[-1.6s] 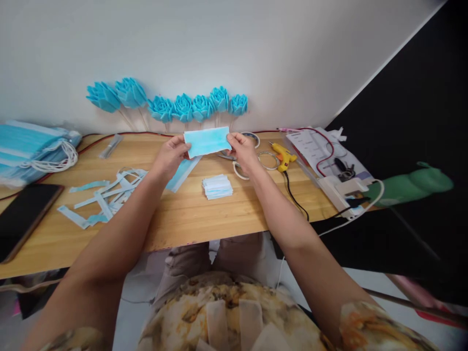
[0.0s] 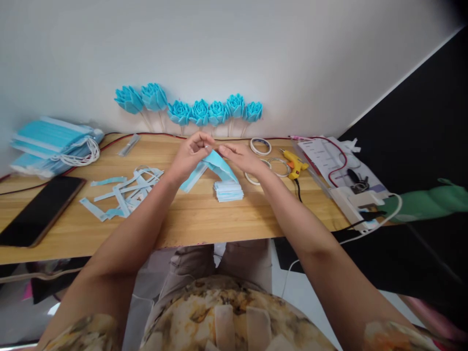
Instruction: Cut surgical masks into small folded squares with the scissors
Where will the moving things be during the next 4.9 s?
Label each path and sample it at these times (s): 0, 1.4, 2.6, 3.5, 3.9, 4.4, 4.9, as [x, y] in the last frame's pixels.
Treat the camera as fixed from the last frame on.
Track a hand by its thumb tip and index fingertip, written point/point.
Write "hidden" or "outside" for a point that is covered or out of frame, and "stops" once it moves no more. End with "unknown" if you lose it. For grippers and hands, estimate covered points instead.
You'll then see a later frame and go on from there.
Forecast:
blue surgical mask piece: [219, 164] [212, 144] [213, 149] [219, 166] [218, 164] [225, 150] [224, 148]
left hand: [218, 147]/[211, 143] [200, 130]/[212, 134] [210, 137]/[205, 143] [227, 155]/[223, 156] [226, 153]/[222, 157] [216, 145]/[212, 151] [214, 142]/[208, 149]
right hand: [217, 148]/[220, 159] [226, 144]/[226, 162] [223, 153]/[223, 152] [227, 150]/[226, 148] [227, 150]/[224, 148] [244, 139]/[243, 147] [243, 141]/[241, 148]

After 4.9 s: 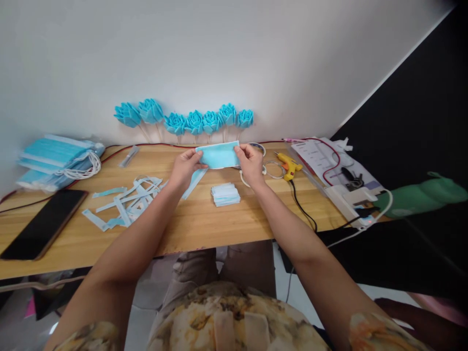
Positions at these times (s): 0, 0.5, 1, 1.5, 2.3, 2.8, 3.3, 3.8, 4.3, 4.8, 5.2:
blue surgical mask piece: [219, 155] [221, 156] [221, 159] [211, 160] [215, 165] [224, 157] [212, 153] [216, 156] stops
left hand: [208, 150]/[203, 156] [206, 147]/[202, 156] [204, 147]/[201, 149] [212, 156]/[210, 156] [217, 159]/[215, 161] [220, 164]/[212, 166] [202, 147]/[196, 150] [206, 147]/[198, 151] [204, 148]/[198, 152] [204, 150]/[200, 157] [204, 148]/[200, 158]
right hand: [236, 147]/[235, 153] [239, 144]/[237, 153] [234, 147]/[233, 155] [228, 152]/[220, 146] [217, 162]/[218, 153] [235, 146]/[235, 150] [227, 153]/[229, 155] [229, 150]/[233, 158] [231, 149]/[236, 161] [232, 149]/[234, 158] [234, 148]/[236, 161]

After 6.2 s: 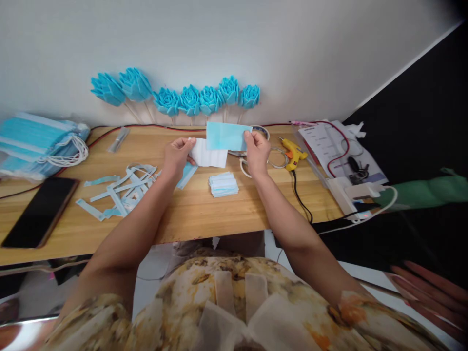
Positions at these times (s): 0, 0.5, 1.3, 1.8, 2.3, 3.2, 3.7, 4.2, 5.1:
blue surgical mask piece: [227, 137] [235, 140] [217, 138] [216, 136] [217, 144] [218, 142] [215, 144] [210, 156] [204, 145]
white mask layer: [208, 155] [205, 166] stops
left hand: [196, 137]/[191, 147] [210, 144]/[206, 131] [198, 136]/[198, 130] [201, 141]/[198, 130] [200, 141]/[202, 142] [201, 135]/[195, 147] [196, 131]/[193, 150] [197, 131]/[193, 148] [202, 136]/[205, 135]
right hand: [246, 128]/[245, 142] [236, 133]/[236, 140] [238, 131]/[239, 127] [234, 138]/[231, 133] [233, 137]/[231, 137] [234, 133]/[236, 140] [231, 134]/[235, 145] [221, 151]/[215, 131] [230, 132]/[224, 126]

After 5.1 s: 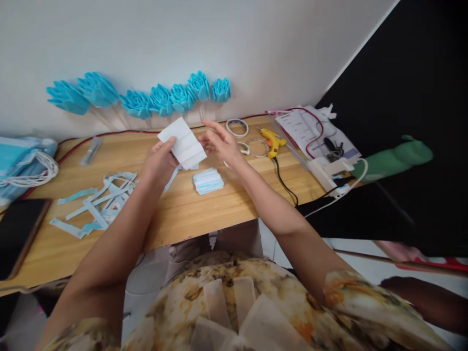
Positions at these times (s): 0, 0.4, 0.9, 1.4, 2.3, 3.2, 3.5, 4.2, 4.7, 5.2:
blue surgical mask piece: [183, 143] [184, 142] [182, 141] [189, 143] [194, 144] [194, 141] [192, 141] [187, 143] [191, 143] [198, 148]
left hand: [178, 135]/[182, 134] [176, 133]/[181, 132] [180, 136]/[183, 137] [191, 145]/[193, 138] [189, 143]/[189, 144] [186, 142]/[184, 146] [186, 141]/[182, 144] [183, 140]/[183, 143] [187, 141]/[186, 145] [199, 150]/[196, 151]
right hand: [205, 127]/[200, 122] [202, 143]/[187, 132] [194, 148]/[191, 151] [191, 131]/[188, 134] [195, 135]/[192, 124] [190, 144]/[188, 122] [194, 141]/[192, 122] [194, 137]/[189, 127] [189, 145]/[197, 148] [195, 133]/[200, 138]

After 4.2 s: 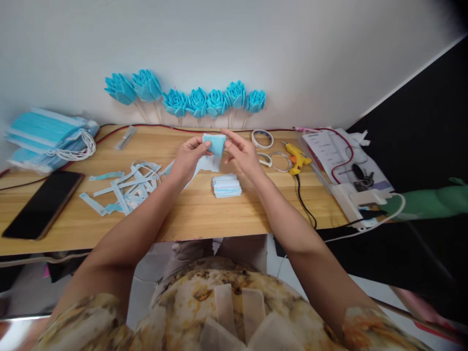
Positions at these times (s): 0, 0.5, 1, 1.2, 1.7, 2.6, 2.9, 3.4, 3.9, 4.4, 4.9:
blue surgical mask piece: [214, 145] [218, 147] [224, 152] [226, 151] [225, 151] [214, 146] [213, 145] [218, 149] [215, 152] [200, 137] [192, 134]
white-handled scissors: [260, 160] [260, 160] [260, 160] [260, 160] [260, 160] [260, 160] [260, 160] [260, 160] [260, 160] [249, 164] [240, 159]
left hand: [213, 142]/[210, 145] [216, 144]/[212, 148] [224, 154]/[221, 155] [221, 152]/[219, 156] [221, 152]/[220, 149] [215, 141]/[206, 146] [212, 140]/[206, 144] [218, 145]/[211, 148] [219, 148]/[216, 147] [202, 134]/[199, 136] [193, 130]/[189, 132]
right hand: [222, 141]/[217, 130] [215, 148]/[222, 152] [225, 138]/[227, 143] [230, 134]/[230, 140] [226, 138]/[227, 144] [220, 147]/[221, 149] [220, 146]/[220, 150] [221, 141]/[227, 153] [223, 138]/[223, 147] [250, 168]/[250, 159] [246, 150]/[229, 152]

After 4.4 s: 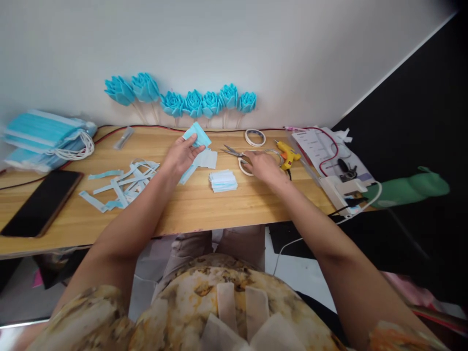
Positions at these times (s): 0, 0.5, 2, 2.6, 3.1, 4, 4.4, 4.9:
white-handled scissors: [244, 159] [238, 147] [220, 151] [225, 153] stops
left hand: [199, 133]/[196, 134] [190, 129]/[187, 130] [197, 133]/[195, 134] [201, 131]/[198, 134] [199, 129]/[197, 134] [202, 128]/[198, 134] [210, 135]/[206, 141] [208, 134]/[206, 138]
right hand: [245, 165]/[245, 156] [240, 144]/[225, 148] [224, 139]/[210, 155] [226, 142]/[211, 157] [224, 147]/[210, 160] [227, 150]/[210, 162] [228, 150]/[211, 159] [227, 149]/[212, 157]

